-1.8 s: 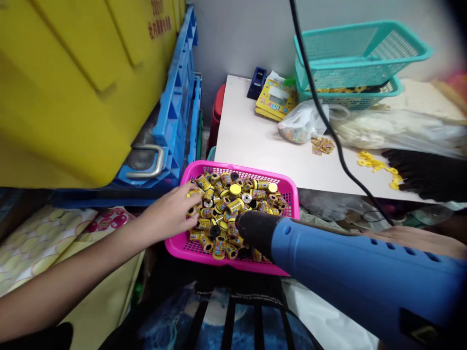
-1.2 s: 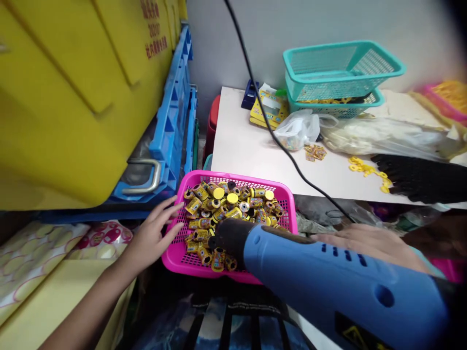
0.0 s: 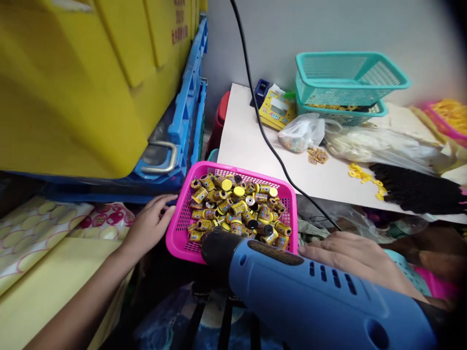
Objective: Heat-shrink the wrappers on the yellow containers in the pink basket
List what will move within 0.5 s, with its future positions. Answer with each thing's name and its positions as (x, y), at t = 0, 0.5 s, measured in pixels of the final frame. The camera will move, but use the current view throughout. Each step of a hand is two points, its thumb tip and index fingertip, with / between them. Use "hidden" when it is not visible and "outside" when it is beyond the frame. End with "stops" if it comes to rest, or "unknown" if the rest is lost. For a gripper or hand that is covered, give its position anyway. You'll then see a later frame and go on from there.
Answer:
blue heat gun: (314, 297) (299, 295)
right hand: (335, 270)/(303, 251) (328, 276)/(292, 254)

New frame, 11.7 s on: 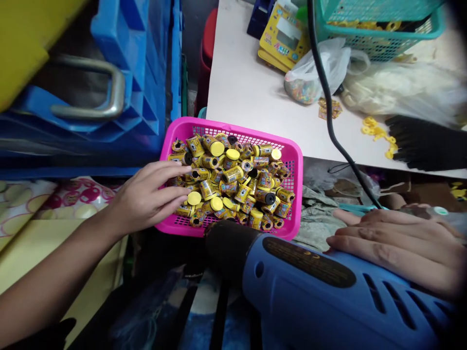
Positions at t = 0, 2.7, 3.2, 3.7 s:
blue heat gun: (336, 297) hidden hidden (388, 289)
left hand: (181, 197)/(188, 195) (236, 224)/(240, 221) (220, 213)/(223, 211) (209, 207)/(222, 205)

